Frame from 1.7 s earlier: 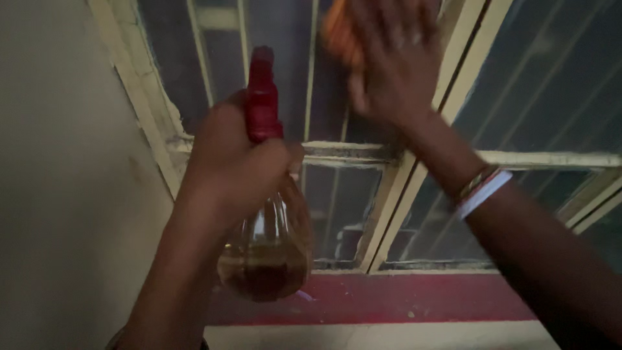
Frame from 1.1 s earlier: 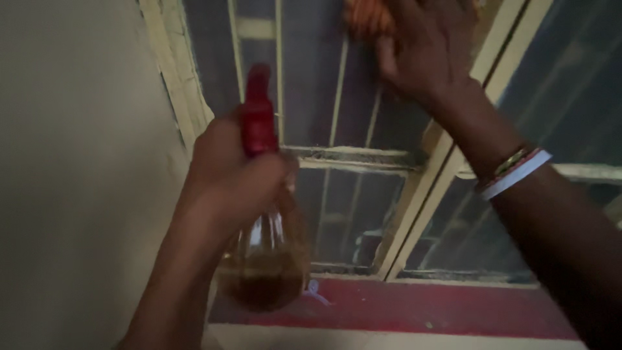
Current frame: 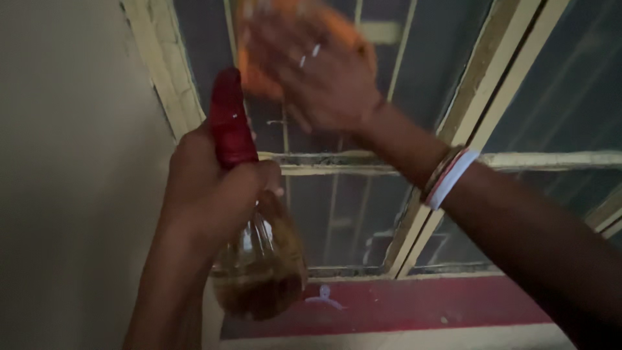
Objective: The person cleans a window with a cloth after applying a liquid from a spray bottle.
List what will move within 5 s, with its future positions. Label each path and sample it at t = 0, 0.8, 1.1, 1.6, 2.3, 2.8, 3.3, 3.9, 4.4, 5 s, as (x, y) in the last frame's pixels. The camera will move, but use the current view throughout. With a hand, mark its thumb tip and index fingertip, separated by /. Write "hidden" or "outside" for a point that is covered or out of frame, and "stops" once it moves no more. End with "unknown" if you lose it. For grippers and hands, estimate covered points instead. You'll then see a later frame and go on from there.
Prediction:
clear spray bottle with red nozzle: (253, 220) (240, 205) (233, 200) (240, 199) (233, 174) (231, 168) (224, 186) (228, 193) (232, 198) (238, 201)
orange cloth: (303, 49) (404, 31) (354, 3) (288, 31) outside outside outside (270, 86) outside (296, 50)
left hand: (268, 177)/(254, 157) (259, 148)/(254, 135) (256, 154)/(246, 140) (252, 144)/(241, 134) (260, 129)/(251, 110) (258, 123)/(251, 96) (239, 142)/(220, 97) (237, 151)/(224, 134) (247, 154)/(237, 134) (249, 154)/(243, 140)
right hand: (285, 103)/(255, 43) (381, 66)/outside (329, 54)/outside (272, 79)/(228, 13) outside outside (243, 1)/outside (273, 123)/(217, 91) (279, 39)/outside (279, 94)/(252, 61)

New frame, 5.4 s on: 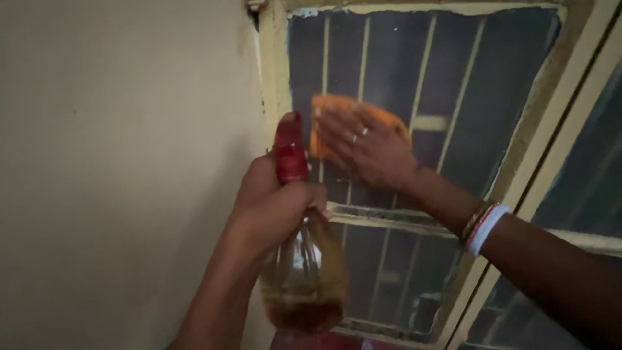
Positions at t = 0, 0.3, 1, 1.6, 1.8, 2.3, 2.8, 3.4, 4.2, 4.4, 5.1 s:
clear spray bottle with red nozzle: (301, 233) (299, 233) (339, 205) (338, 206) (340, 202) (339, 210) (332, 225) (322, 236) (319, 230) (323, 235) (329, 254)
orange cloth: (356, 130) (345, 110) (487, 49) (453, 100) (477, 56) (442, 126) (404, 158) (401, 109) (409, 105) (383, 135) (408, 127)
left hand: (319, 197)/(315, 178) (317, 198)/(312, 177) (363, 174)/(356, 158) (367, 171)/(360, 164) (364, 173)/(364, 144) (370, 179)/(361, 154) (353, 198)/(353, 171) (345, 196)/(346, 181) (341, 207)/(335, 174) (343, 207)/(337, 191) (348, 221)/(343, 190)
right hand: (336, 159)/(319, 127) (337, 131)/(312, 108) (450, 69)/(500, 12) (426, 109)/(461, 68) (447, 69)/(492, 16) (425, 152)/(438, 104) (379, 187)/(360, 151) (387, 148)/(362, 104) (391, 130)/(378, 83) (374, 168)/(349, 127) (384, 156)/(371, 116)

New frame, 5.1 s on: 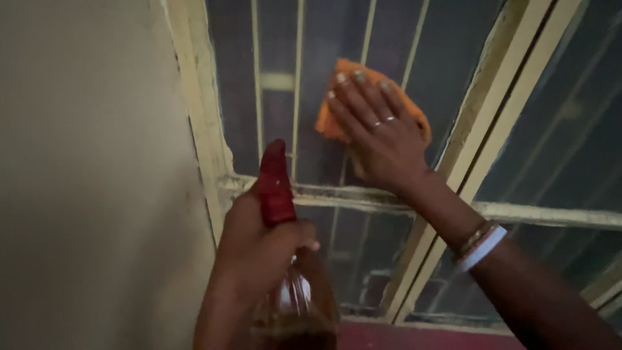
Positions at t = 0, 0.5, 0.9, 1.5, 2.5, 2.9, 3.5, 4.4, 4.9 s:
clear spray bottle with red nozzle: (290, 268) (291, 268) (299, 263) (309, 245) (289, 254) (279, 260) (272, 262) (285, 256) (276, 257)
orange cloth: (369, 105) (382, 103) (351, 130) (410, 86) (326, 96) (291, 143) (404, 89) (334, 99) (415, 90)
left hand: (310, 229)/(301, 187) (308, 227)/(293, 191) (315, 228)/(306, 194) (328, 217)/(314, 171) (309, 222)/(290, 199) (298, 232)/(287, 206) (288, 234)/(278, 209) (303, 222)/(290, 183) (295, 224)/(276, 189)
right hand: (343, 138)/(329, 93) (365, 134)/(340, 100) (331, 165)/(311, 128) (403, 115)/(404, 67) (308, 126)/(301, 81) (272, 181)/(252, 151) (390, 129)/(375, 84) (326, 141)/(297, 95) (398, 123)/(403, 73)

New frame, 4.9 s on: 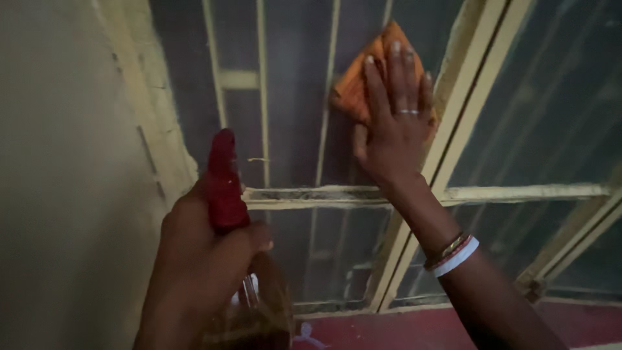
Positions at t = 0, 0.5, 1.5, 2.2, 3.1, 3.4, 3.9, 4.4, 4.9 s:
clear spray bottle with red nozzle: (243, 266) (244, 272) (251, 274) (270, 270) (281, 262) (273, 264) (284, 258) (274, 256) (280, 256)
orange cloth: (383, 84) (254, 134) (389, 62) (368, 88) (398, 61) (371, 128) (388, 49) (350, 177) (367, 95)
left hand: (261, 230)/(241, 194) (264, 236)/(251, 214) (262, 245)/(250, 208) (294, 234)/(290, 193) (302, 224)/(298, 196) (296, 222)/(288, 187) (303, 227)/(292, 177) (292, 220)/(291, 187) (301, 221)/(291, 180)
right hand: (369, 119)/(369, 67) (239, 181)/(215, 148) (389, 93)/(366, 46) (354, 113)/(322, 88) (396, 98)/(366, 55) (352, 163)/(335, 124) (385, 93)/(358, 39) (346, 206)/(318, 178) (355, 134)/(334, 92)

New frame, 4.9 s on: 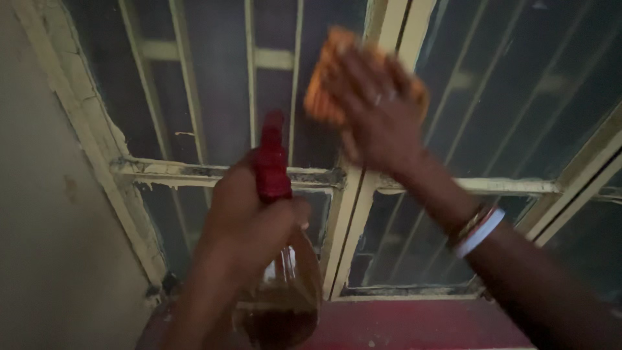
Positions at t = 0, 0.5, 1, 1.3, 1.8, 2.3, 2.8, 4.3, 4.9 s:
clear spray bottle with red nozzle: (278, 245) (273, 249) (259, 255) (240, 259) (236, 262) (242, 261) (255, 257) (252, 259) (260, 261)
orange cloth: (362, 84) (368, 98) (345, 161) (288, 158) (248, 150) (358, 114) (308, 137) (329, 94) (300, 139)
left hand: (301, 209)/(288, 168) (297, 215)/(287, 175) (282, 214)/(272, 190) (260, 220)/(254, 198) (261, 213)/(252, 197) (262, 221)/(259, 201) (281, 222)/(272, 190) (281, 222)/(268, 205) (286, 226)/(282, 178)
right hand: (348, 123)/(328, 79) (352, 139)/(332, 95) (336, 195)/(308, 158) (278, 197)/(247, 163) (238, 215)/(204, 169) (343, 153)/(323, 111) (299, 178)/(275, 129) (325, 126)/(292, 86) (287, 186)/(263, 140)

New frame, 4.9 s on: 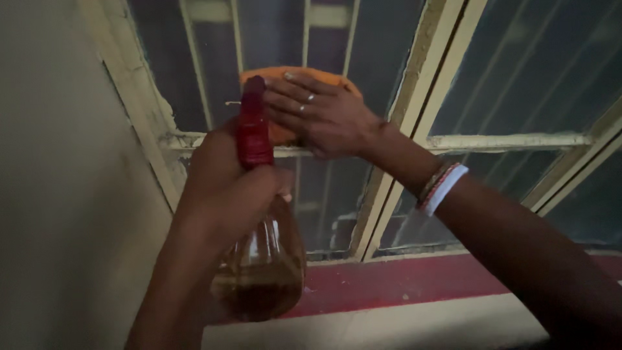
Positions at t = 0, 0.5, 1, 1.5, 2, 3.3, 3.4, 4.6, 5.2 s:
clear spray bottle with red nozzle: (259, 220) (252, 216) (264, 212) (278, 201) (289, 201) (308, 173) (309, 176) (290, 166) (288, 162)
orange cloth: (299, 101) (326, 28) (333, 40) (376, 90) (409, 10) (360, 107) (368, 80) outside (391, 0)
left hand: (281, 185)/(278, 139) (277, 182)/(265, 167) (288, 174)/(278, 150) (302, 167)/(296, 142) (318, 165)/(311, 144) (336, 140)/(332, 119) (336, 137)/(334, 115) (309, 137)/(299, 114) (314, 134)/(301, 114)
right hand: (289, 150)/(261, 103) (312, 67)/(292, 2) (316, 70)/(290, 31) (356, 129)/(356, 77) (394, 40)/outside (335, 143)/(322, 112) (348, 106)/(332, 71) (352, 22)/outside (357, 32)/outside

